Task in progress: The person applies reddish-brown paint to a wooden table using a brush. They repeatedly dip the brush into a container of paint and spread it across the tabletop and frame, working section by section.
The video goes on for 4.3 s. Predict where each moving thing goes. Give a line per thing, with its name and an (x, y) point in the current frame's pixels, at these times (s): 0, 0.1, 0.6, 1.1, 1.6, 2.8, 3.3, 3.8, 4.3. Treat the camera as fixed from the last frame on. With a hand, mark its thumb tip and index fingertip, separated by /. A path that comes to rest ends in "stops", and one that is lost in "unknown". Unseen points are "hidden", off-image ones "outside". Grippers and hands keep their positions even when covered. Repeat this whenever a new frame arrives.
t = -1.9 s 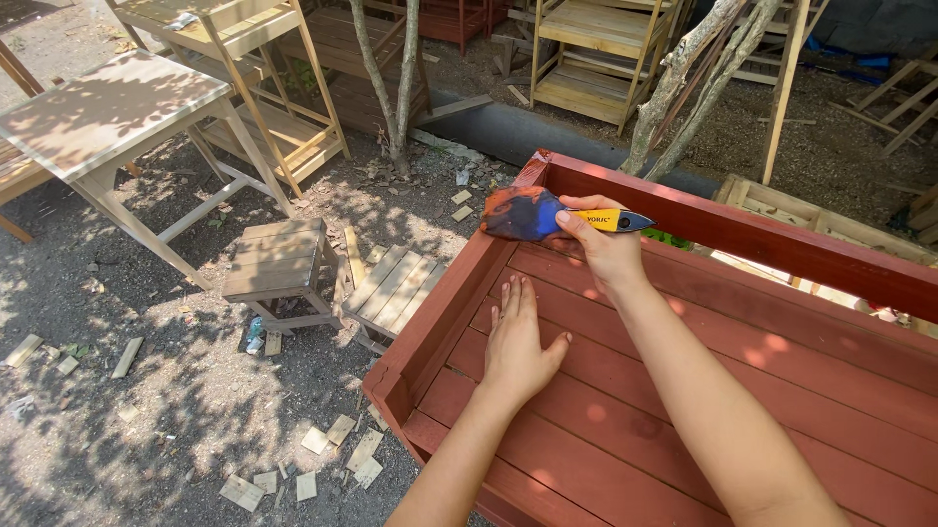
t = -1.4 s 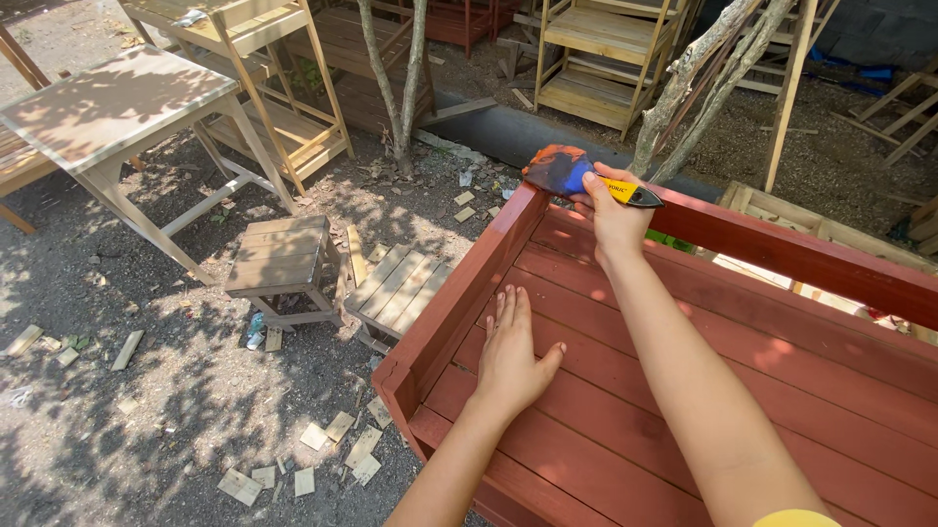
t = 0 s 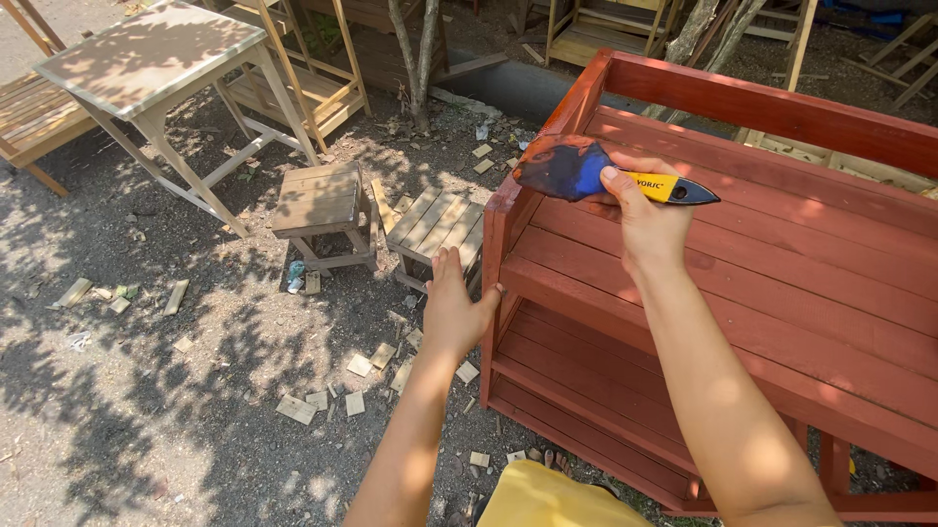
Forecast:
paintbrush with yellow, blue and black handle: (610, 177) (582, 194) (585, 180) (624, 97) (667, 45) (676, 56) (677, 77) (676, 88) (678, 68)
left hand: (496, 287)/(449, 247) (497, 282)/(448, 245) (513, 256)/(459, 217) (542, 208)/(483, 161) (628, 161)/(581, 101) (659, 175)/(619, 125) (653, 179)/(613, 131) (647, 178)/(607, 129) (648, 178)/(622, 130)
right hand: (608, 174)/(613, 164) (581, 185)/(588, 176) (581, 177)/(587, 167) (624, 95)/(629, 89) (661, 39)/(670, 32) (665, 57)/(671, 41) (670, 83)/(674, 67) (666, 92)/(672, 77) (667, 73)/(673, 59)

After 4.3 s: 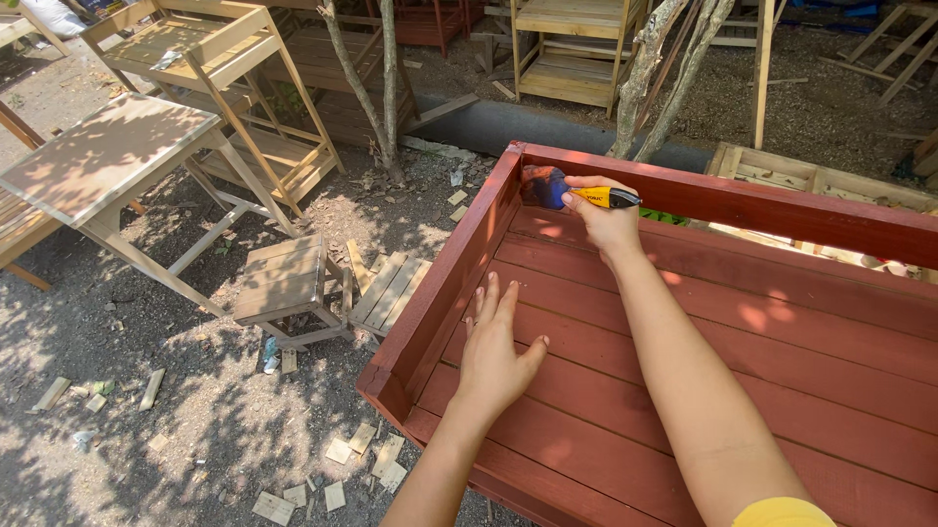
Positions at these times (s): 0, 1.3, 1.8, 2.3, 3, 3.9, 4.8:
paintbrush with yellow, blue and black handle: (576, 192) (554, 188) (491, 290) (396, 473) (427, 439) (412, 426) (399, 500)
left hand: (542, 345)/(508, 285) (530, 366)/(494, 309) (470, 467)/(435, 395) outside (372, 520)/(306, 468) (325, 481)/(279, 427) (281, 505)/(239, 444)
right hand: (565, 198)/(569, 182) (542, 197)/(546, 181) (481, 295)/(487, 280) (383, 486)/(383, 466) (414, 450)/(407, 432) (396, 434)/(396, 417) (379, 493)/(397, 472)

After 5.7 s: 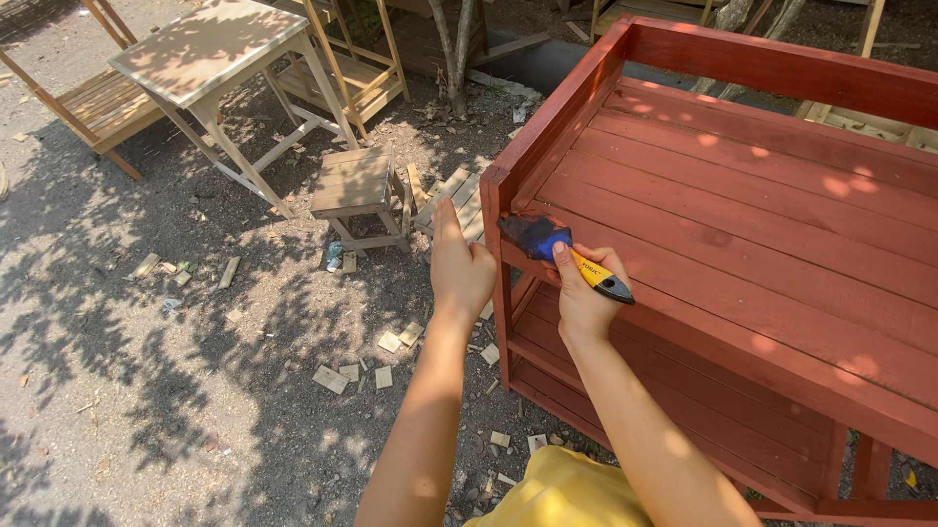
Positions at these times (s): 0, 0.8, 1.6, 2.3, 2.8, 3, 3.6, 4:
paintbrush with yellow, blue and black handle: (566, 256) (553, 232) (552, 226) (574, 218) (584, 158) (576, 169) (588, 187) (600, 153)
left hand: (468, 248)/(443, 200) (475, 250)/(449, 203) (464, 248)/(440, 201) (467, 247)/(443, 198) (466, 239)/(440, 191) (474, 234)/(447, 185) (502, 216)/(507, 191) (513, 223)/(517, 204)
right hand: (563, 241)/(577, 250) (544, 226)/(558, 234) (542, 217)/(555, 226) (567, 204)/(580, 212) (574, 147)/(587, 154) (564, 162)/(578, 163) (579, 202)/(572, 176) (588, 164)/(589, 143)

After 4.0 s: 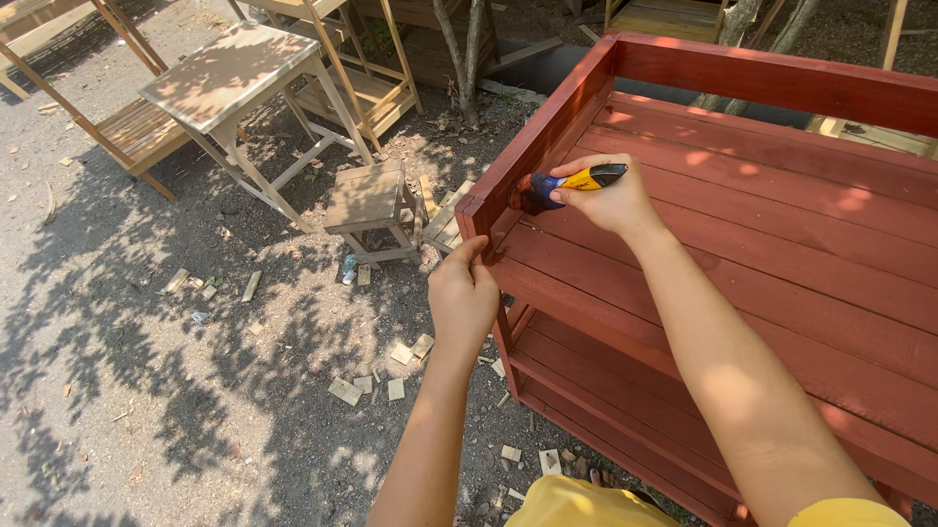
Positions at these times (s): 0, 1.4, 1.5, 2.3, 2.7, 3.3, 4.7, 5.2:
paintbrush with yellow, blue and black handle: (566, 184) (638, 107) (646, 97) (631, 115) (653, 102) (588, 175) (562, 226) (576, 153)
left hand: (474, 259)/(480, 239) (568, 224)/(567, 190) (586, 217)/(581, 177) (588, 201)/(587, 156) (567, 206)/(564, 163) (535, 224)/(533, 175) (476, 247)/(469, 195) (493, 236)/(487, 187)
right hand: (554, 195)/(555, 175) (624, 115)/(630, 94) (633, 102)/(640, 83) (618, 110)/(624, 96) (641, 98)/(645, 89) (581, 170)/(579, 159) (556, 242)/(549, 223) (573, 163)/(570, 147)

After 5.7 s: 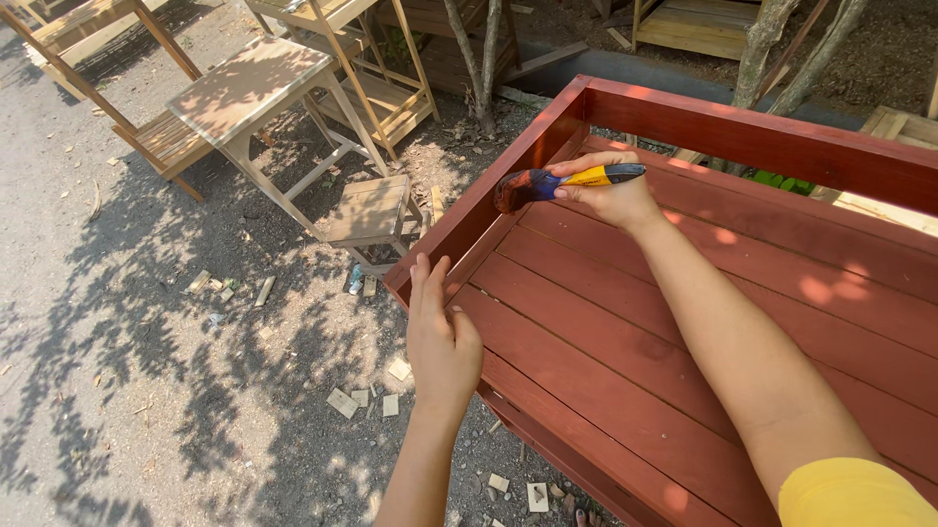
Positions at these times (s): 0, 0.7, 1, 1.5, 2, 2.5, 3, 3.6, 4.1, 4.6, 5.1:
paintbrush with yellow, blue and black handle: (566, 181) (624, 125) (637, 144) (579, 123) (578, 127) (581, 129) (573, 137) (601, 132) (567, 118) (610, 154) (587, 140)
left hand: (449, 314)/(443, 260) (516, 290)/(512, 235) (538, 276)/(539, 222) (532, 241)/(541, 190) (518, 225)/(527, 175) (511, 227)/(522, 179) (506, 225)/(516, 181) (511, 218)/(520, 172) (521, 224)/(532, 179) (519, 227)/(526, 185) (528, 222)/(534, 185)
right hand: (558, 194)/(556, 175) (613, 131)/(619, 112) (627, 145)/(633, 121) (569, 128)/(575, 113) (569, 131)/(579, 119) (570, 130)/(580, 121) (569, 141)/(575, 134) (595, 132)/(606, 123) (561, 121)/(571, 109) (603, 143)/(614, 141) (582, 134)/(600, 133)

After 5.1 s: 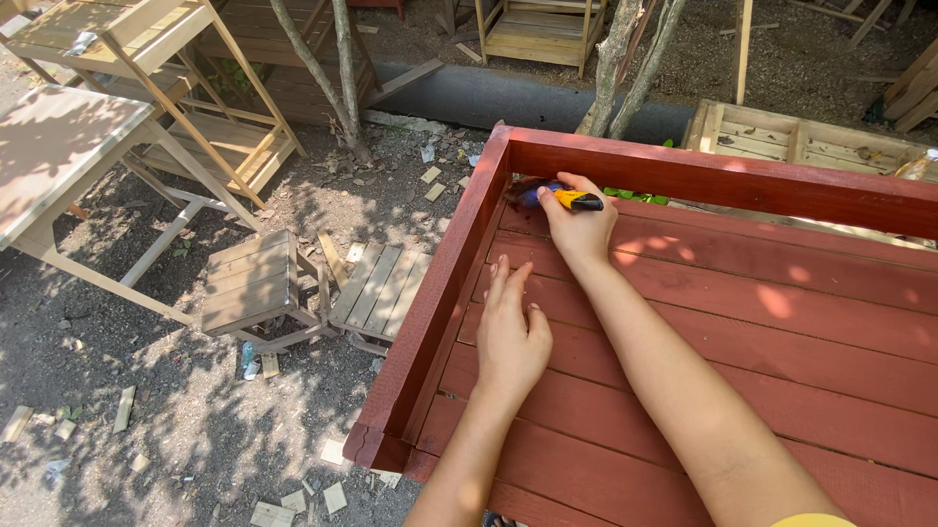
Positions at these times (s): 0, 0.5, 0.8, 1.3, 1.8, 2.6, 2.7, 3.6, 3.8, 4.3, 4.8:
paintbrush with yellow, blue and black handle: (551, 196) (553, 202) (554, 207) (532, 198) (541, 201) (726, 244) (719, 244) (726, 246) (675, 237) (542, 209) (829, 279)
left hand: (530, 309)/(525, 263) (523, 311)/(514, 269) (521, 306)/(512, 266) (515, 313)/(507, 272) (517, 317)/(507, 276) (551, 299)/(540, 258) (552, 299)/(540, 256) (524, 307)/(512, 257) (514, 304)/(499, 255) (500, 309)/(485, 262) (627, 322)/(628, 274)
right hand: (545, 191)/(562, 187) (549, 185)/(553, 190) (554, 194)/(566, 182) (527, 192)/(534, 183) (535, 197)/(542, 186) (717, 236)/(730, 227) (713, 237)/(728, 228) (720, 235)/(732, 229) (670, 229)/(676, 222) (542, 200)/(548, 191) (821, 269)/(828, 260)

